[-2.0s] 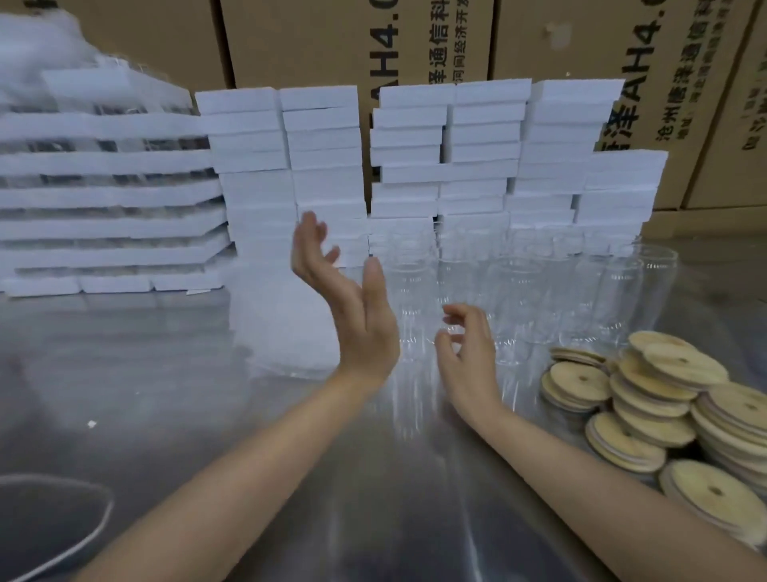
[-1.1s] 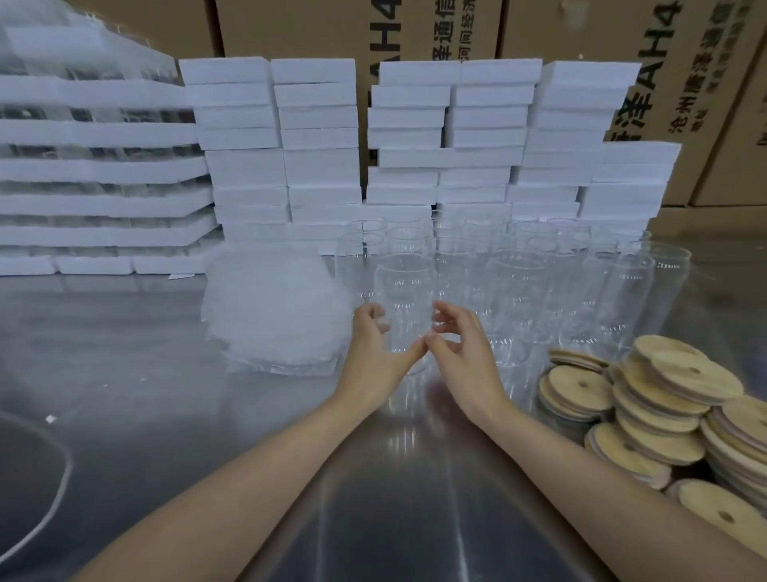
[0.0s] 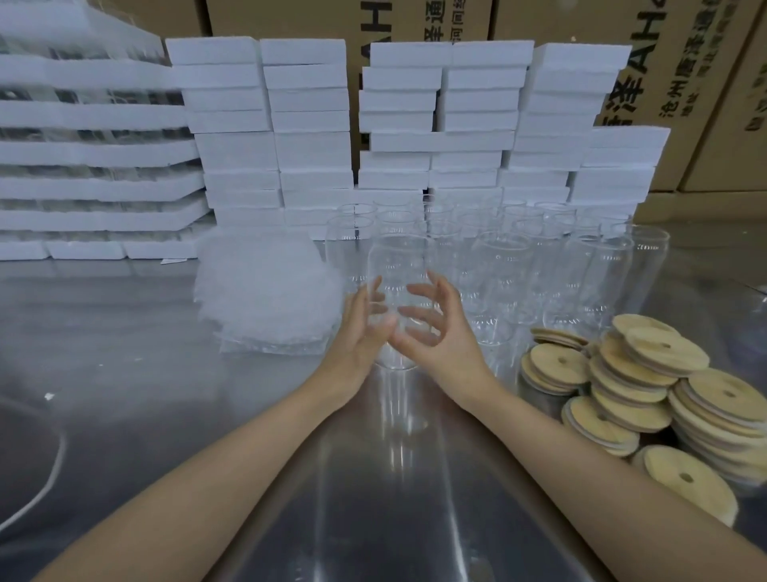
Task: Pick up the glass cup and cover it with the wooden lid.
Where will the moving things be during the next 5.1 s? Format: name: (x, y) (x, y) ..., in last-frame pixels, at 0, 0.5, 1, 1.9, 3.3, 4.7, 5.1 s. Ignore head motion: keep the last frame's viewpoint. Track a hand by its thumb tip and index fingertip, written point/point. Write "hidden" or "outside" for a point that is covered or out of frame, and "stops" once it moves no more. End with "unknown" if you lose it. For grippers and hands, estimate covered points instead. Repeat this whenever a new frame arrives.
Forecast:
clear glass cup: (400, 300) (396, 300) (380, 310) (385, 310) (395, 305) (394, 312) (402, 315)
round wooden lid: (560, 364) (560, 364) (560, 364) hidden (491, 355) (393, 256) (411, 257)
round wooden lid: (548, 380) (548, 380) (548, 380) hidden (497, 377) (504, 378) (504, 378)
left hand: (397, 311)/(383, 275) (411, 327)/(381, 287) (350, 291)/(410, 306) (393, 297)/(389, 302) (410, 323)/(367, 282) (387, 331)/(377, 285) (284, 295)/(274, 289)
right hand: (387, 332)/(420, 274) (391, 334)/(413, 267) (423, 307)/(411, 278) (498, 334)/(490, 331) (481, 359)/(488, 336) (385, 273)/(383, 251) (384, 306)/(426, 245)

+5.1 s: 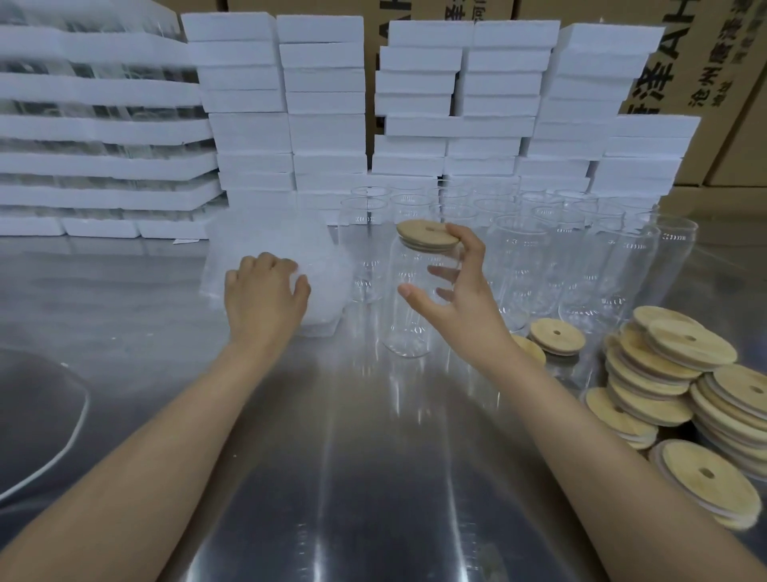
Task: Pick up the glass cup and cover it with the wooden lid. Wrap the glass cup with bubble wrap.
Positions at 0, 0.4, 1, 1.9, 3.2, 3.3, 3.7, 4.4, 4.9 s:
clear glass cup: (416, 296) (408, 300) (476, 256) (503, 249) (504, 249) (504, 248) (506, 245) (478, 245) (434, 256)
round wooden lid: (428, 235) (411, 239) (504, 188) (530, 179) (541, 175) (541, 175) (555, 172) (543, 180) (503, 234)
bubble wrap bag: (278, 258) (296, 257) (346, 280) (387, 344) (413, 370) (411, 359) (407, 346) (395, 322) (394, 279)
left hand: (295, 274)/(285, 269) (268, 220)/(267, 243) (313, 274)/(279, 210) (375, 316)/(383, 322) (373, 363)/(389, 368) (401, 396)/(398, 375) (399, 329)/(408, 352) (379, 273)/(368, 275) (408, 302)/(413, 243)
right hand: (397, 287)/(442, 225) (388, 293)/(428, 226) (461, 230)/(544, 173) (489, 215)/(577, 166) (509, 206)/(579, 170) (511, 206)/(578, 170) (527, 197)/(578, 173) (500, 215)/(557, 194) (438, 242)/(508, 248)

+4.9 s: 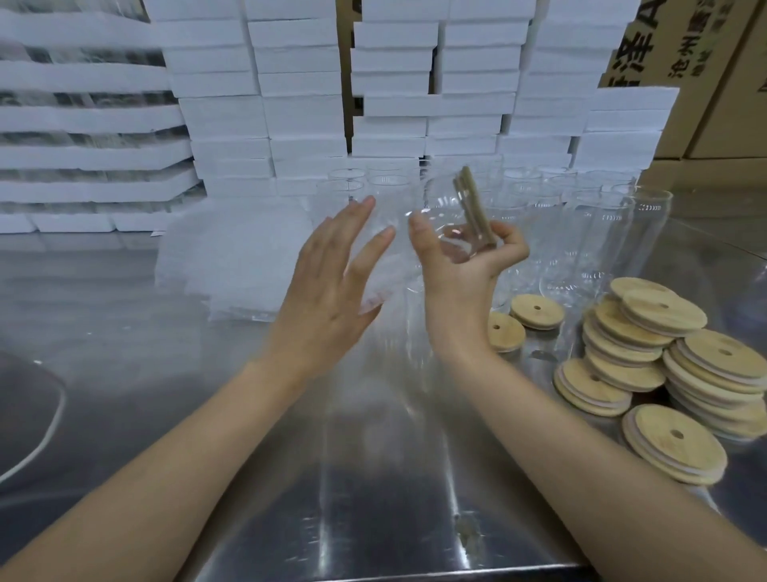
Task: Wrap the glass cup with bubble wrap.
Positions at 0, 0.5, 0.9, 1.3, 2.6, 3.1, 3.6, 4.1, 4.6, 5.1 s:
clear glass cup: (407, 234) (423, 232) (391, 234) (398, 222) (372, 290) (366, 296) (367, 295) (369, 296) (374, 295) (297, 225)
round wooden lid: (475, 209) (503, 198) (453, 204) (475, 190) (370, 223) (364, 229) (365, 228) (370, 228) (377, 226) (272, 159)
bubble wrap bag: (366, 258) (391, 250) (364, 246) (367, 238) (371, 276) (365, 266) (371, 265) (368, 265) (373, 264) (287, 185)
left hand: (384, 282)/(384, 220) (393, 293)/(357, 205) (394, 286)/(333, 198) (371, 283)/(321, 186) (332, 211)/(340, 211) (366, 274)/(347, 202) (320, 302)/(328, 299) (325, 321)/(319, 326) (328, 262)/(324, 263) (337, 203)/(293, 150)
right hand: (409, 219)/(481, 223) (452, 201)/(503, 209) (382, 238)/(462, 217) (417, 221)/(478, 193) (412, 239)/(409, 223) (406, 237)/(400, 212) (429, 259)/(400, 270) (346, 320)/(373, 260) (390, 256)/(401, 225) (407, 245)/(395, 233)

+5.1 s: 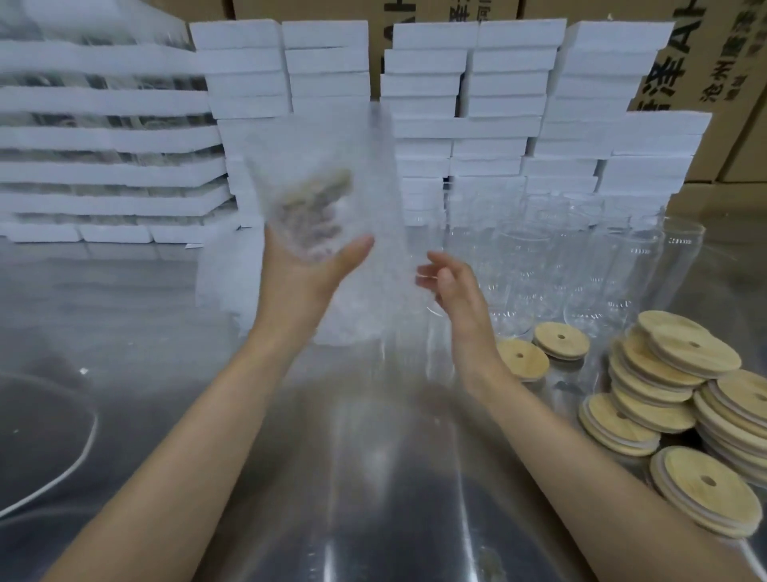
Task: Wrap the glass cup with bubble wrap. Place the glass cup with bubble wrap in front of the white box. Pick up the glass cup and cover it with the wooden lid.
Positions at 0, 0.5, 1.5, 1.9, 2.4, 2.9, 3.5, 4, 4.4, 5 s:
clear glass cup: (336, 258) (302, 141) (367, 217) stops
round wooden lid: (314, 194) (291, 99) (365, 180) stops
bubble wrap bag: (330, 222) (301, 117) (369, 204) stops
clear glass cup: hidden (372, 251) (372, 251) (372, 251) (372, 251) (376, 257) (409, 269) (405, 300) (411, 308) (395, 304)
left hand: (372, 235)/(332, 184) (325, 126)/(275, 109) (329, 140)/(332, 148) (404, 285)/(402, 267) (403, 280)/(354, 252) (416, 276)/(351, 244) (396, 287)/(401, 263) (423, 327)/(410, 257) (427, 327)/(389, 265) (403, 300)/(361, 233)
right hand: (435, 273)/(423, 259) (362, 320)/(351, 308) (371, 318)/(358, 311) (425, 319)/(406, 308) (423, 317)/(407, 306) (435, 304)/(420, 300) (426, 291)/(411, 282) (409, 322)/(432, 262) (403, 324)/(435, 270) (427, 288)/(382, 306)

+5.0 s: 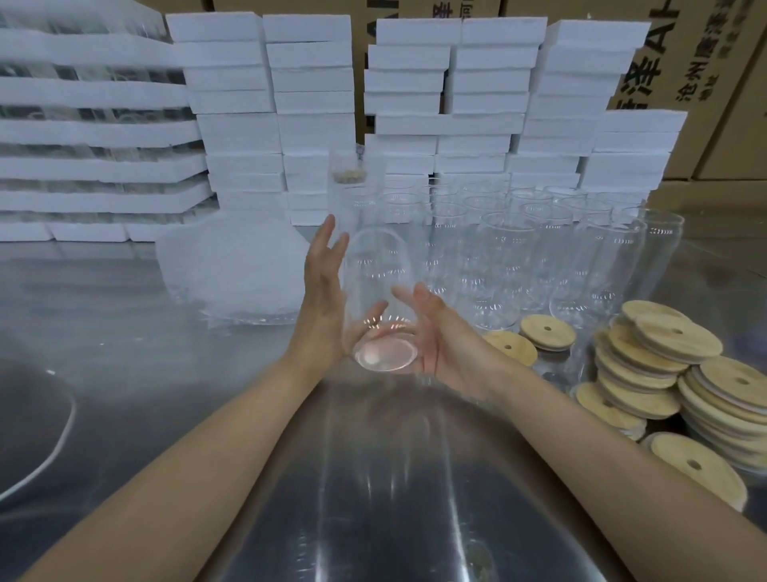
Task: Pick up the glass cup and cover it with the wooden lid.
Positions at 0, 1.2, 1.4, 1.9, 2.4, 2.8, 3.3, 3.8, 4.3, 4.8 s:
clear glass cup: (381, 299) (386, 293) (397, 282) (450, 224) (425, 256) (395, 304) (398, 303) (395, 298) (404, 297) (440, 290)
round wooden lid: (512, 348) (512, 348) (506, 353) (491, 364) (363, 287) (343, 239) (365, 245) (370, 241) (391, 235) (460, 238)
bubble wrap bag: (235, 264) (235, 264) (235, 264) (235, 264) (235, 264) (235, 264) (235, 264) (235, 264) (257, 257) (306, 269)
left hand: (389, 295)/(346, 226) (351, 262)/(411, 317) (344, 252)/(410, 311) (506, 373)/(501, 352) (374, 282)/(381, 272) (329, 228)/(345, 221) (343, 236)/(376, 234) (325, 238)/(319, 207) (271, 274)/(268, 285) (364, 292)/(351, 293)
right hand: (413, 280)/(367, 300) (413, 309)/(404, 250) (413, 304)/(431, 237) (452, 242)/(442, 234) (437, 269)/(428, 254) (398, 326)/(406, 276) (400, 326)/(411, 276) (402, 321)/(409, 280) (411, 316)/(420, 280) (411, 319)/(476, 234)

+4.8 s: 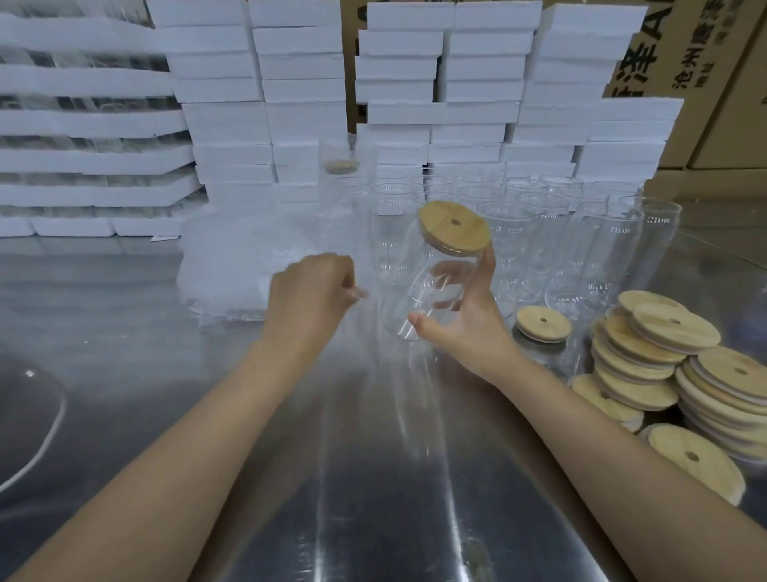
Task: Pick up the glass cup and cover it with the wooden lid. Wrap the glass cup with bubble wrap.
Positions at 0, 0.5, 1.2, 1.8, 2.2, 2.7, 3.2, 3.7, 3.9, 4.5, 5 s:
clear glass cup: (434, 282) (443, 252) (424, 272) (412, 282) (419, 268) (384, 277) (387, 295) (384, 304) (374, 297) (249, 140) (299, 202)
round wooden lid: (454, 228) (497, 197) (480, 231) (448, 255) (475, 237) (391, 213) (390, 226) (382, 237) (365, 228) (228, 79) (293, 163)
bubble wrap bag: (294, 262) (336, 293) (360, 304) (396, 295) (407, 278) (393, 273) (391, 277) (392, 282) (374, 272) (242, 98) (299, 174)
left hand: (356, 285)/(343, 286) (381, 346)/(370, 337) (349, 266)/(366, 270) (434, 306)/(386, 217) (418, 327)/(385, 219) (419, 282)/(336, 203) (361, 235)/(370, 229) (407, 310)/(387, 235) (386, 295)/(378, 252) (281, 114)/(225, 111) (323, 184)/(278, 184)
right hand: (404, 312)/(471, 224) (412, 285)/(528, 188) (401, 299)/(488, 236) (391, 304)/(459, 261) (438, 263)/(483, 247) (445, 252)/(451, 218) (411, 281)/(428, 258) (439, 239)/(448, 216) (442, 242)/(445, 222) (355, 322)/(345, 297) (346, 331)/(327, 307)

